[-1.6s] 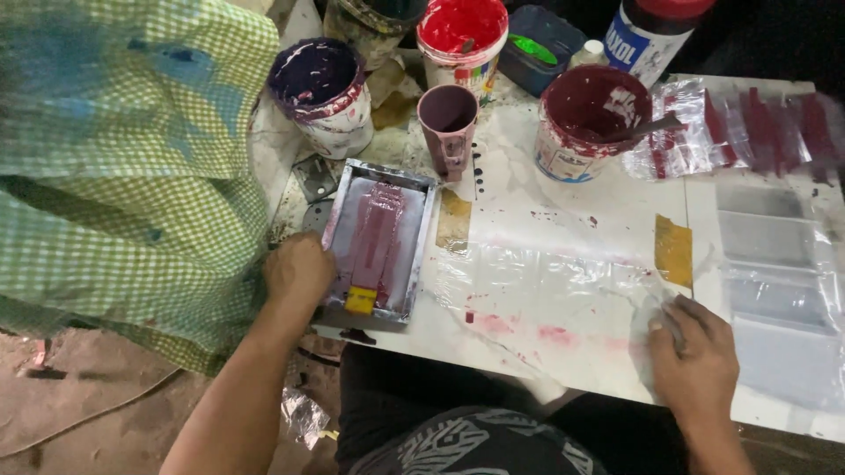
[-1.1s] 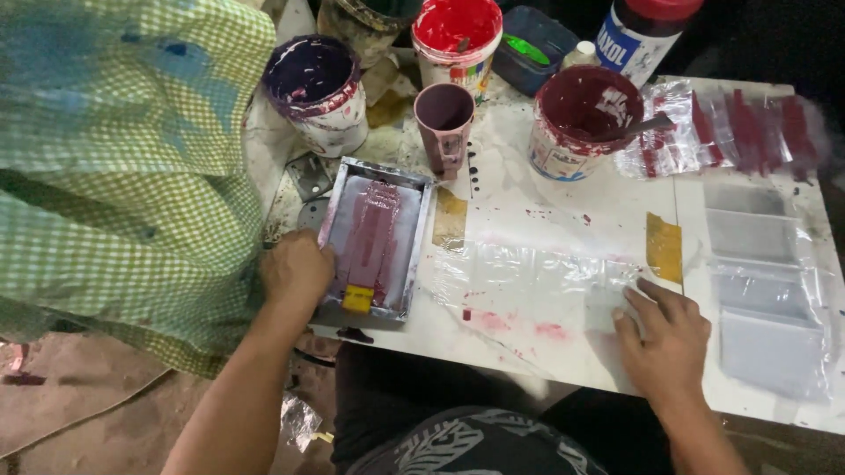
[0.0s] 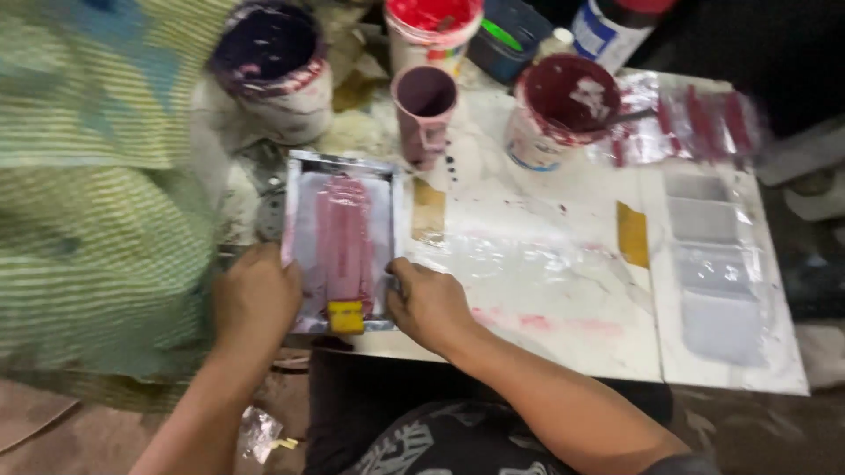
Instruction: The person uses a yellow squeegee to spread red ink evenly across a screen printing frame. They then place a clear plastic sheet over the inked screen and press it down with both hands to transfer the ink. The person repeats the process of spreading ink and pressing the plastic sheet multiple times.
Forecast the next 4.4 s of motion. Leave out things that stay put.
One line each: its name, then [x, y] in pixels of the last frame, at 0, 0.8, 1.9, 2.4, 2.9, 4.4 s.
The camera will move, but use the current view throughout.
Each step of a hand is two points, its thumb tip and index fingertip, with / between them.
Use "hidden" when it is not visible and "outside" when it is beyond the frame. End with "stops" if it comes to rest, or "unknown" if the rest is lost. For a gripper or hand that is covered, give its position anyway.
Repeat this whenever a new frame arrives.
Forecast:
metal screen printing frame with red ink: [343, 244] [563, 274] [591, 279] [592, 279] [592, 281] [590, 289]
small yellow squeegee: [346, 315] [582, 348] [660, 352] stops
left hand: [292, 267]/[280, 266] [512, 291]/[501, 293] [532, 296]/[521, 300] [534, 298]/[521, 303] [535, 299]/[521, 302] [535, 306]/[521, 309]
right hand: [391, 294]/[393, 276] [620, 347]/[628, 331] [653, 348]/[658, 323] [660, 346]/[660, 325] [660, 346]/[660, 325] [661, 351]/[659, 334]

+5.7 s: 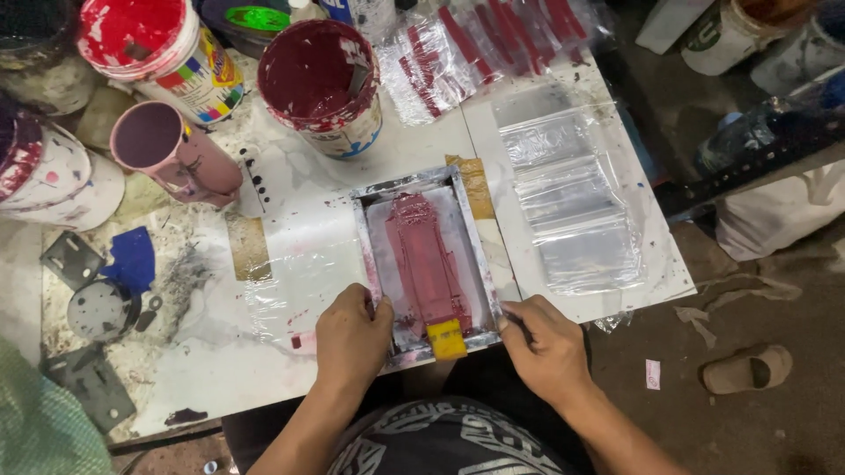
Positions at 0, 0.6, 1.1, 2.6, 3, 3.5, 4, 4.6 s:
metal screen printing frame with red ink: [426, 265] [426, 265] [426, 265] [423, 266] [420, 265] [416, 268] stops
left hand: [382, 302]/[370, 313] [383, 302]/[372, 310] [382, 302]/[371, 308] [389, 301]/[359, 266] [407, 311]/[366, 261] [411, 367]/[376, 267] stops
right hand: [507, 319]/[501, 305] [505, 317]/[500, 305] [505, 319]/[502, 302] [499, 320]/[494, 301] [499, 320]/[490, 300] [488, 316]/[489, 306] [485, 314]/[496, 314] [444, 370]/[434, 337]

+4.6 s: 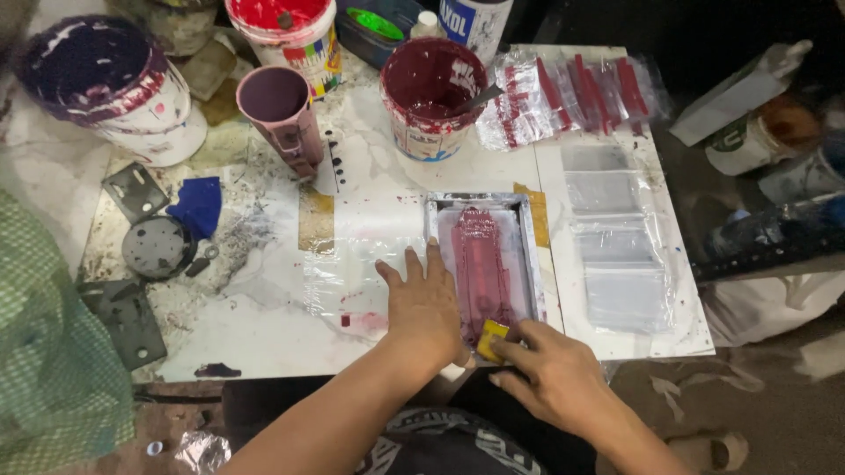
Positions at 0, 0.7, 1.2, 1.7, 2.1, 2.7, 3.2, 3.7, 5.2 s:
small yellow squeegee: [494, 340] [497, 275] [478, 212] [493, 331] [490, 293] [486, 218] [496, 329] [489, 210] [501, 217]
right hand: [496, 377]/[493, 344] [510, 280]/[511, 272] [482, 210]/[479, 210] [505, 330]/[498, 330] [505, 298]/[501, 298] [492, 224]/[493, 217] [510, 341]/[494, 328] [497, 218]/[498, 215] [509, 224]/[508, 218]

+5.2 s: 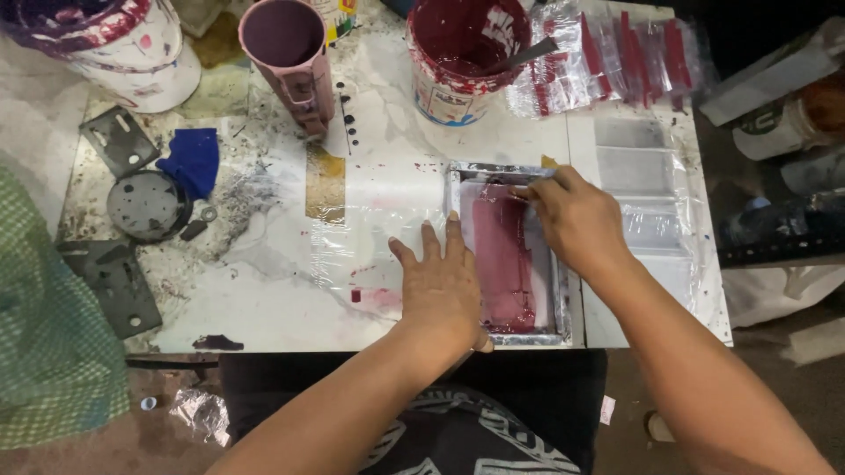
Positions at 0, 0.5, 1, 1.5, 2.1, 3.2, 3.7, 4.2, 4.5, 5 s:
small yellow squeegee: [523, 193] [508, 316] [501, 195] [511, 297] [498, 203] [504, 183] [505, 321] [505, 193] [499, 201] [506, 185]
right hand: [532, 202]/[531, 195] [536, 320]/[510, 305] [509, 206]/[505, 198] [534, 301]/[522, 289] [510, 212]/[506, 202] [515, 190]/[510, 185] [524, 336]/[508, 324] [514, 197]/[511, 189] [511, 199]/[507, 192] [514, 190]/[511, 183]

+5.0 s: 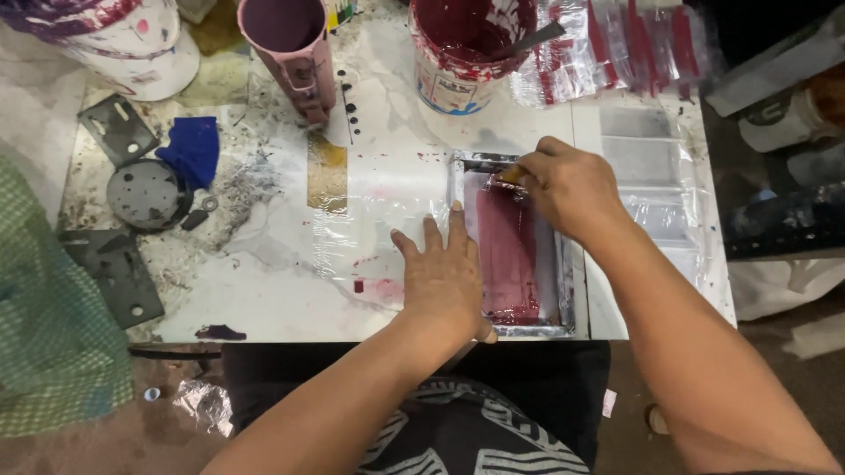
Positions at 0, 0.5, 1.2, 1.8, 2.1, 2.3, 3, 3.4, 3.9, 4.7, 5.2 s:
metal screen printing frame with red ink: [511, 244] [510, 242] [509, 245] [524, 241] [524, 240] [524, 240] [516, 246] [516, 243] [511, 241] [435, 246] [443, 244]
small yellow squeegee: [512, 174] [506, 278] [515, 321] [530, 323] [530, 323] [530, 323] [530, 323] [530, 323] [491, 332] [405, 314] [410, 313]
left hand: [488, 340]/[463, 242] [488, 340]/[466, 240] [494, 342]/[467, 231] [497, 337]/[468, 229] [500, 340]/[466, 229] [500, 340]/[465, 231] [470, 248]/[443, 234] [465, 253]/[448, 253] [457, 247]/[446, 243] [380, 253]/[363, 250] [388, 251]/[370, 246]
right hand: [520, 179]/[517, 172] [528, 290]/[510, 282] [522, 343]/[523, 323] [581, 254]/[582, 253] [579, 254]/[581, 257] [582, 254]/[584, 257] [585, 253]/[587, 253] [585, 253]/[587, 253] [587, 253]/[588, 251] [590, 252]/[592, 247] [582, 255]/[593, 255]

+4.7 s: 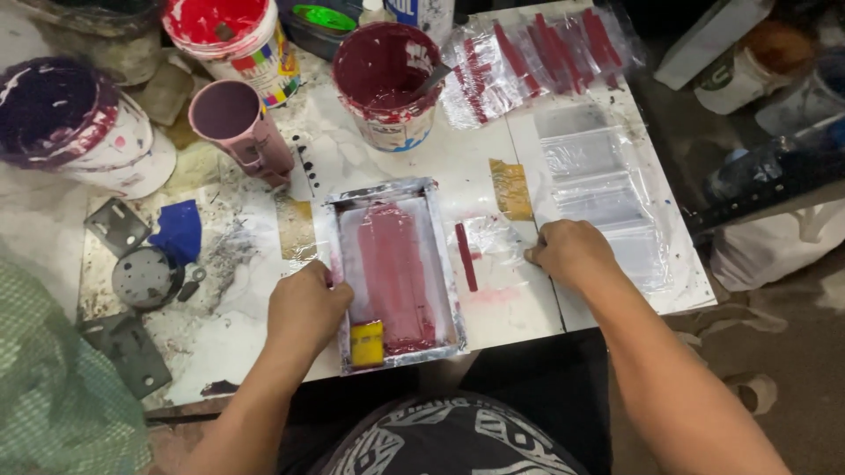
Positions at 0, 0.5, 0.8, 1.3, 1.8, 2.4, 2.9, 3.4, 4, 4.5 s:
left hand: [342, 291]/[330, 291] [348, 288]/[336, 286] [352, 286]/[339, 285] [352, 285]/[341, 286] [354, 285]/[343, 286] [356, 285]/[344, 287] stops
right hand: [538, 252]/[543, 246] [527, 257]/[543, 254] [526, 258]/[543, 254] [526, 255]/[543, 256] [525, 257]/[542, 255] stops

